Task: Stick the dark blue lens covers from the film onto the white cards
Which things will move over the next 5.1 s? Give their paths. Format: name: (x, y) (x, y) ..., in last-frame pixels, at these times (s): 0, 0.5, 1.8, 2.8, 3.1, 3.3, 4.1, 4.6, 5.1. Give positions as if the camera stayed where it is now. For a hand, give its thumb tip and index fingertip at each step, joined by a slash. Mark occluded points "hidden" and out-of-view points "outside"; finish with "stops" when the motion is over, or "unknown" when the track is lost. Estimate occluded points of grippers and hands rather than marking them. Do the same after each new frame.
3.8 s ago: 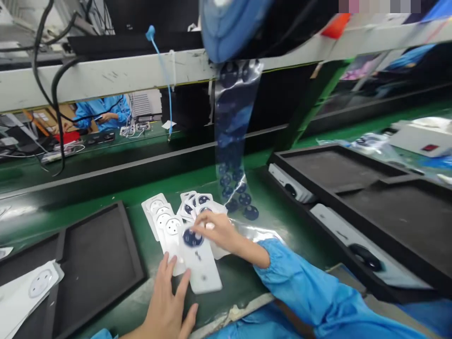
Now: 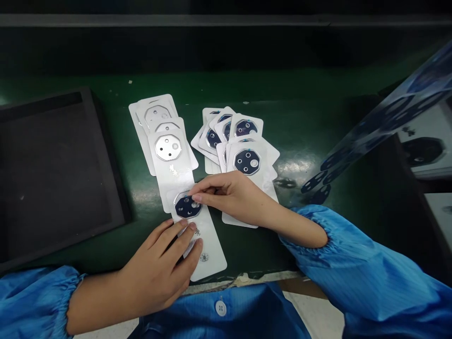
clear film strip of lens covers: (378, 122) (378, 122) (378, 122) (378, 122) (378, 122) (378, 122) outside outside hidden
white card: (198, 233) (198, 232) (197, 231) (241, 172) (238, 180) stops
white card: (174, 169) (174, 169) (174, 169) (180, 191) (186, 216) stops
dark blue lens cover: (188, 206) (188, 206) (188, 202) (245, 146) (239, 154) stops
left hand: (192, 269)/(202, 245) (193, 268)/(203, 245) (190, 267)/(201, 244) (192, 264)/(198, 238) (189, 264)/(204, 240) (190, 264)/(207, 238) (187, 260)/(205, 237) (185, 258)/(203, 236) (189, 260)/(204, 236)
right hand: (192, 198)/(185, 197) (194, 199)/(186, 197) (184, 208)/(191, 198) (256, 122)/(252, 125) unknown

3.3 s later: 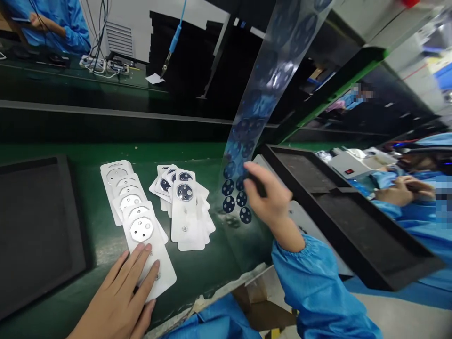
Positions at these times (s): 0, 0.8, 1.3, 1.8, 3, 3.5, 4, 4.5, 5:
clear film strip of lens covers: (256, 113) (239, 111) (241, 108) (235, 109) (188, 161) stops
left hand: (153, 297)/(165, 264) (151, 295)/(164, 264) (149, 295)/(164, 265) (152, 296)/(164, 265) (158, 309)/(162, 272) stops
right hand: (249, 184)/(247, 169) (213, 197)/(205, 181) (212, 197)/(210, 192) (213, 203)/(229, 206) (139, 231)/(140, 227) (140, 231)/(143, 226) (140, 230)/(144, 225) (140, 230)/(145, 227) (136, 234)/(150, 211)

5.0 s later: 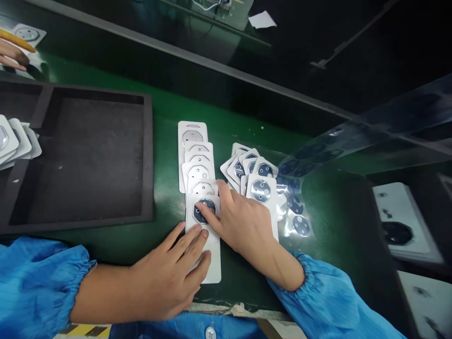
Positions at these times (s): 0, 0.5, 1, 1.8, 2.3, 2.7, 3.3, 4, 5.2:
clear film strip of lens covers: (339, 143) (339, 143) (339, 143) outside outside (330, 174) stops
white card: (204, 236) (203, 236) (271, 210) (261, 252) stops
white card: hidden hidden (202, 219) (199, 248) (199, 249) (200, 247) (203, 253) stops
dark blue lens cover: (205, 211) (204, 211) (295, 188) (273, 230) stops
left hand: (201, 287)/(211, 255) (202, 287)/(211, 255) (202, 280)/(212, 246) (200, 284)/(213, 263) (199, 284)/(209, 262) (197, 285)/(206, 266) (198, 281)/(207, 261) (199, 278)/(207, 261) (200, 278)/(206, 262)
right hand: (196, 205)/(213, 187) (209, 199)/(213, 183) (304, 176)/(296, 167) (302, 224)/(297, 209) (310, 230)/(316, 234) unknown

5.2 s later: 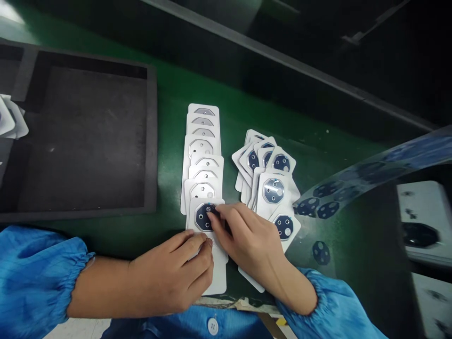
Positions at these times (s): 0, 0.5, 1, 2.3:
clear film strip of lens covers: (374, 171) (374, 171) (374, 171) outside
white card: (208, 245) (203, 241) (269, 244) (269, 245)
white card: hidden hidden (210, 229) (203, 265)
dark blue lens cover: (207, 218) (204, 214) (284, 217) (260, 209)
left hand: (205, 273)/(211, 257) (197, 278)/(211, 258) (203, 279)/(221, 255) (197, 287)/(213, 276)
right hand: (214, 214)/(217, 214) (206, 199)/(218, 201) (291, 196)/(307, 196) (300, 201)/(296, 182)

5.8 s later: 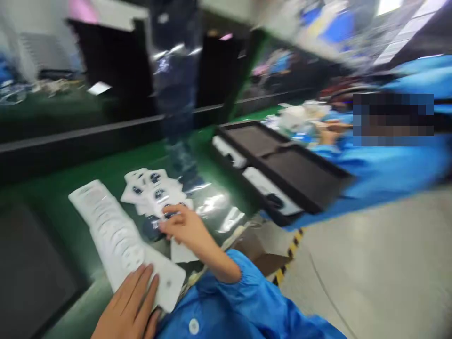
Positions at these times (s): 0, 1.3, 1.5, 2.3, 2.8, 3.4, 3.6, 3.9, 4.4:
white card: (150, 271) (156, 277) (156, 278) (156, 278) (156, 278) (155, 278) (155, 278) (155, 278) (147, 284)
dark blue lens cover: (153, 228) (144, 261) stops
left hand: (155, 315)/(157, 285) (157, 307)/(158, 294) (157, 306)/(158, 294) (157, 305)/(158, 292) (157, 307)/(159, 292) (155, 307)/(158, 293) (155, 307)/(158, 292) (156, 307)/(158, 292) (157, 315)/(158, 296)
right hand: (154, 232)/(160, 218) (138, 258)/(143, 247) (138, 258)/(143, 248) (138, 259)/(143, 250) (138, 259)/(142, 251) (137, 259)/(142, 251) (138, 258)/(142, 251) (138, 259)/(142, 252) (134, 267)/(141, 263)

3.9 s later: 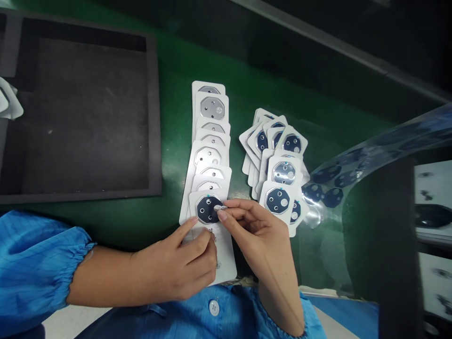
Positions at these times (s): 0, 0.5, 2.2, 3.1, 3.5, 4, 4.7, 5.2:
clear film strip of lens covers: (367, 158) (367, 158) hidden (374, 124) stops
white card: (213, 235) (207, 236) (271, 223) stops
white card: hidden hidden (201, 219) (206, 222) (211, 228) stops
dark blue lens cover: (210, 209) (206, 208) (278, 198) stops
dark blue lens cover: hidden hidden (329, 179) (320, 236) (215, 201) stops
left hand: (206, 264)/(213, 254) (202, 271)/(211, 256) (200, 272)/(221, 243) (205, 285)/(221, 244) (207, 271)/(219, 250) stops
right hand: (219, 211)/(222, 204) (210, 213)/(214, 214) (313, 182)/(322, 161) (342, 231)/(333, 236) (224, 199)/(225, 200) (219, 199)/(221, 202) stops

